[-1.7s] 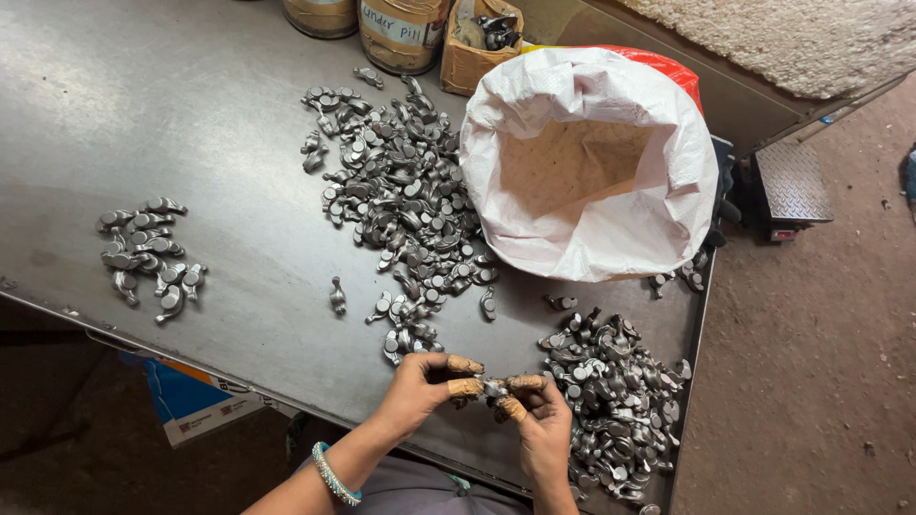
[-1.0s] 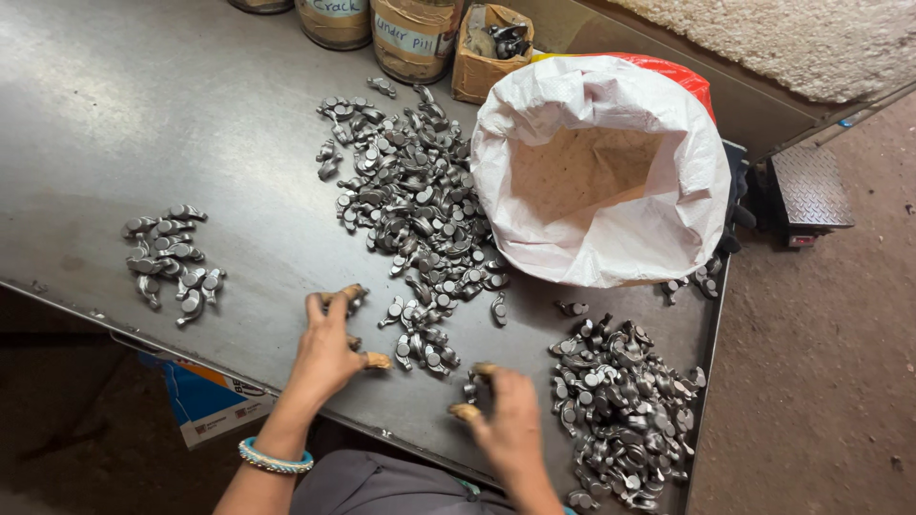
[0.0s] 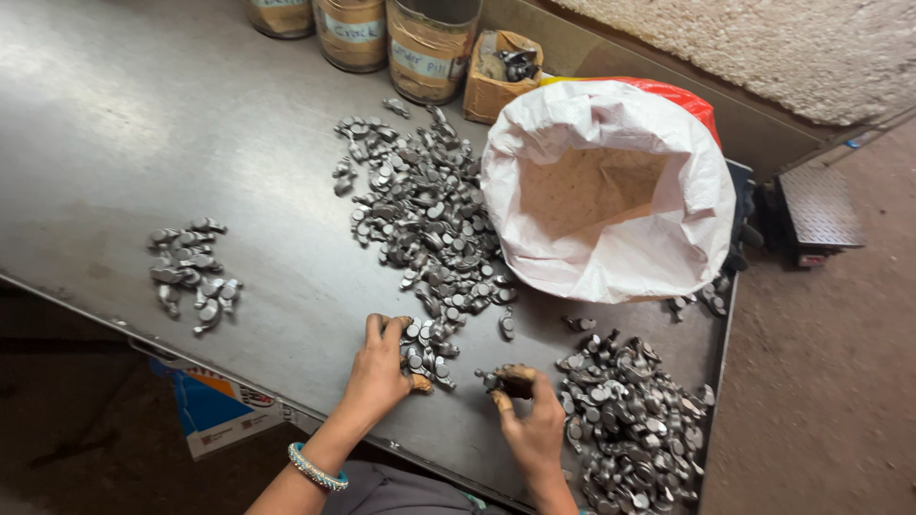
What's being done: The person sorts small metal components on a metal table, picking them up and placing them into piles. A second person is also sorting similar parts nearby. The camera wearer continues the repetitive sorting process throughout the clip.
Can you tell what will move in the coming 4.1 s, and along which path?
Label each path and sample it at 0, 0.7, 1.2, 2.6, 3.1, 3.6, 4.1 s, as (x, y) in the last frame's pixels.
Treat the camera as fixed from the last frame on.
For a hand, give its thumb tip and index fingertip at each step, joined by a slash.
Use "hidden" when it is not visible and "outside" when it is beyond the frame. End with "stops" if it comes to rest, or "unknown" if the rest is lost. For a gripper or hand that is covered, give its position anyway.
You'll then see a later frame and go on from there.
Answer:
small curved metal part: (492, 381) (508, 411) (513, 414) (501, 416) (453, 348) (418, 345) (199, 298)
small curved metal part: hidden hidden hidden hidden hidden (487, 367) (503, 400)
left hand: (426, 381)/(406, 320) (483, 403)/(483, 377) (486, 401)/(491, 393) (483, 408)/(483, 401) (442, 358)/(439, 349) (409, 332)/(402, 323) (205, 288)/(181, 289)
right hand: (496, 392)/(515, 372) (514, 429)/(545, 400) (526, 431)/(552, 403) (529, 420)/(518, 406) (527, 392)/(522, 375) (491, 385)/(489, 352) (502, 412)/(519, 387)

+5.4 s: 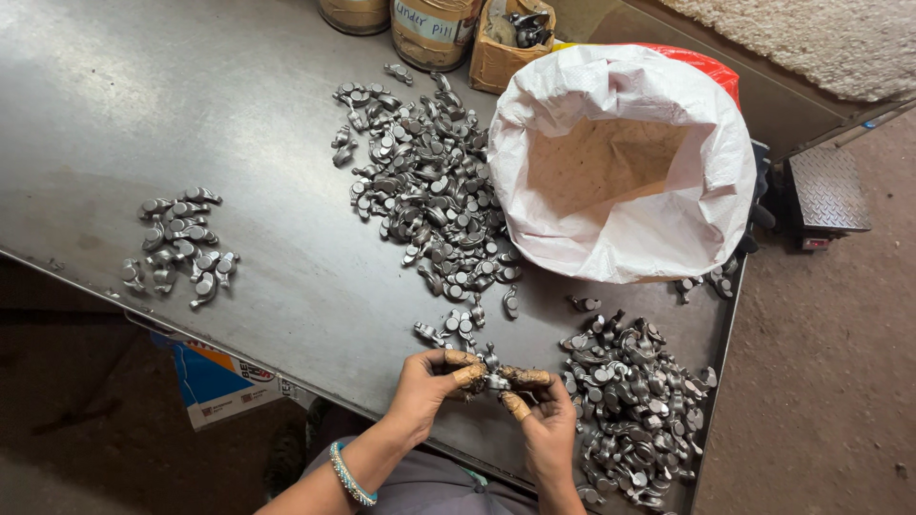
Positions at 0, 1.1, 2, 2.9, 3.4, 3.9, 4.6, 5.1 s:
small curved metal part: (494, 381) (490, 392) (264, 285) hidden hidden hidden hidden hidden
small curved metal part: hidden hidden hidden (474, 364) (525, 386) (527, 384) (516, 394) (515, 391)
left hand: (472, 369)/(477, 361) (472, 375)/(474, 374) (272, 273)/(256, 267) (442, 378)/(463, 309) (450, 381)/(462, 316) (455, 384)/(465, 321) (492, 400)/(497, 379) (491, 391)/(488, 384)
right hand: (508, 398)/(521, 378) (517, 383)/(505, 387) (485, 379)/(504, 352) (461, 381)/(477, 351) (541, 391)/(531, 369) (543, 399)/(543, 365) (534, 404)/(541, 370) (528, 400)/(529, 377)

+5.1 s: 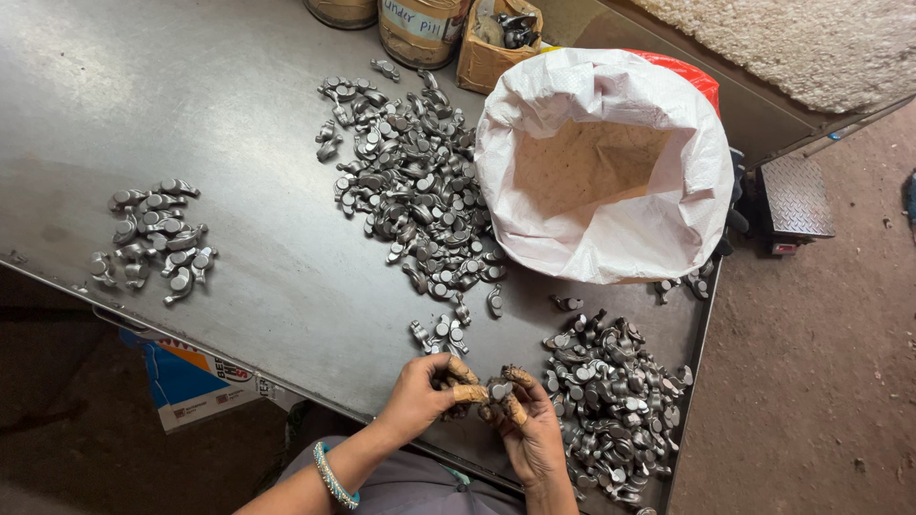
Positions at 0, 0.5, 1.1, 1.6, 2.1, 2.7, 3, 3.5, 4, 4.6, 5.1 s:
small curved metal part: (498, 391) (490, 395) (239, 280) (212, 267) stops
small curved metal part: hidden hidden hidden (439, 368) (504, 398) (567, 413) hidden hidden hidden hidden hidden
small curved metal part: hidden hidden hidden hidden hidden hidden (450, 382) (473, 375) (477, 383) (512, 394) hidden
small curved metal part: hidden hidden hidden hidden hidden hidden hidden hidden hidden (451, 382) (479, 369)
left hand: (474, 391)/(471, 383) (471, 379)/(468, 387) (249, 270)/(227, 263) (401, 367)/(410, 297) (455, 382)/(449, 341) (451, 380)/(452, 346) (428, 356)/(431, 335) (458, 389)/(457, 352) (464, 390)/(463, 367) (432, 343)/(435, 326) (467, 398)/(464, 357)
right hand: (511, 399)/(511, 377) (511, 395)/(510, 386) (549, 428)/(540, 418) (449, 389)/(449, 362) (509, 414)/(531, 374) (552, 419)/(560, 390) (504, 391)/(510, 366) (491, 382)/(502, 370) (500, 399)/(514, 387) (509, 400)/(513, 380) (501, 376)/(514, 367)

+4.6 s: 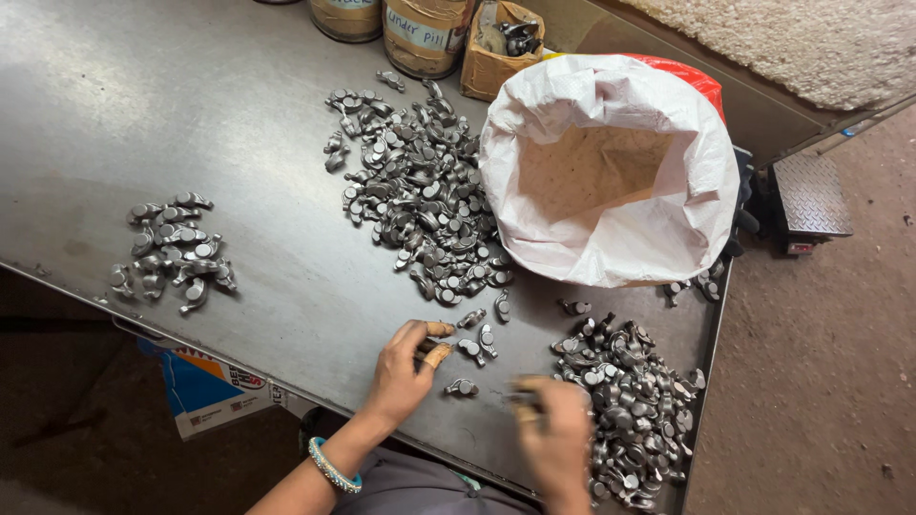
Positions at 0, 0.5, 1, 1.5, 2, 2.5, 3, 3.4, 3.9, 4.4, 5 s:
small curved metal part: (461, 388) (489, 374) (495, 380) (619, 409) hidden hidden hidden hidden hidden hidden hidden
small curved metal part: (487, 339) (487, 339) (487, 339) (487, 339) (488, 338) (508, 366) (507, 377) (662, 402) hidden hidden hidden
small curved metal part: hidden hidden hidden hidden hidden hidden hidden (481, 355) (492, 359) (498, 375) (527, 385)
left hand: (441, 349)/(444, 332) (477, 404)/(474, 363) (482, 391)/(483, 371) (474, 371)/(462, 356) (453, 347)/(461, 309) (502, 371)/(505, 346) (500, 383)/(499, 365) (459, 331)/(463, 308) (473, 363)/(464, 327) (484, 381)/(483, 363) (486, 383)/(474, 357)
right hand: (520, 406)/(523, 386) (511, 381)/(524, 372) (521, 392)/(530, 379) (599, 403)/(610, 392) (494, 353)/(505, 333) (535, 375)/(534, 362) (540, 381)/(537, 373) (639, 390)/(663, 386) (492, 348)/(499, 331) (525, 377)/(520, 367) (541, 388)/(544, 378)

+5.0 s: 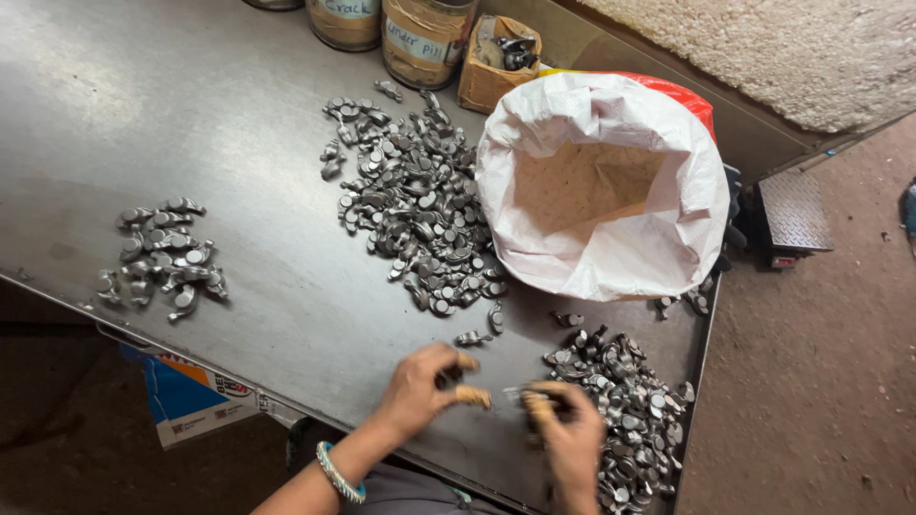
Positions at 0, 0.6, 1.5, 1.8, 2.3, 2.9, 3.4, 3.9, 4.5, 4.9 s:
small curved metal part: (472, 339) (469, 338) (497, 385) (496, 394) (483, 395) (483, 400) (483, 400) (482, 401) (608, 416) hidden
left hand: (477, 394)/(465, 367) (420, 321)/(430, 254) (450, 392)/(458, 335) (473, 391)/(478, 368) (467, 384)/(470, 379) (468, 383)/(471, 384) (471, 380)/(467, 388) (471, 383)/(464, 395) (441, 360)/(427, 351) (429, 349)/(424, 337)
right hand: (532, 399)/(535, 389) (474, 353)/(485, 318) (495, 399)/(525, 375) (487, 407)/(514, 385) (498, 404)/(504, 383) (509, 392)/(506, 394) (505, 399)/(503, 397) (509, 398)/(505, 398) (588, 398)/(597, 398) (500, 384)/(517, 365)

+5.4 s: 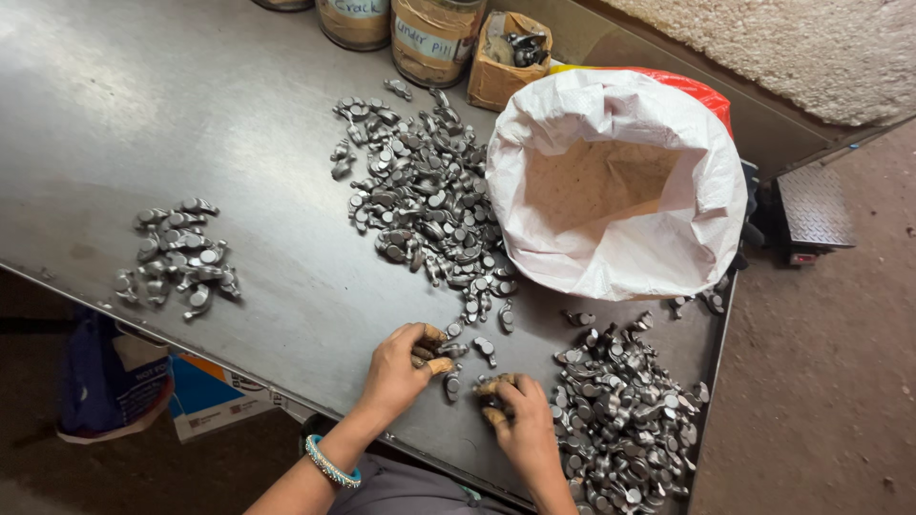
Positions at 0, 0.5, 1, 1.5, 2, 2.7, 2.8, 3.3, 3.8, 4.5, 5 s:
small curved metal part: (484, 386) (501, 390) (509, 409) (513, 416) (639, 388) hidden hidden hidden hidden hidden hidden
small curved metal part: (452, 385) (452, 385) (452, 385) (452, 385) (452, 385) (523, 374) (585, 370) hidden hidden hidden hidden
small curved metal part: (485, 349) (485, 349) (485, 349) (485, 349) (485, 349) (485, 349) (485, 349) (482, 338) (516, 386) (503, 392) (501, 397)
left hand: (448, 361)/(438, 339) (449, 370)/(440, 352) (448, 371)/(440, 351) (448, 372)/(441, 353) (445, 360)/(435, 342) (461, 372)/(460, 343) (461, 372)/(457, 325) (449, 392)/(453, 326) (476, 400)/(482, 339) (483, 381)/(487, 376) (480, 382)/(480, 384)
right hand: (485, 412)/(490, 383) (497, 406)/(516, 379) (514, 420)/(522, 387) (508, 425)/(529, 405) (633, 397)/(664, 394) (512, 380)/(526, 361) (580, 375)/(596, 358) (486, 351)/(489, 325) (517, 397)/(534, 377) (510, 410)/(522, 385) (519, 399)/(514, 386)

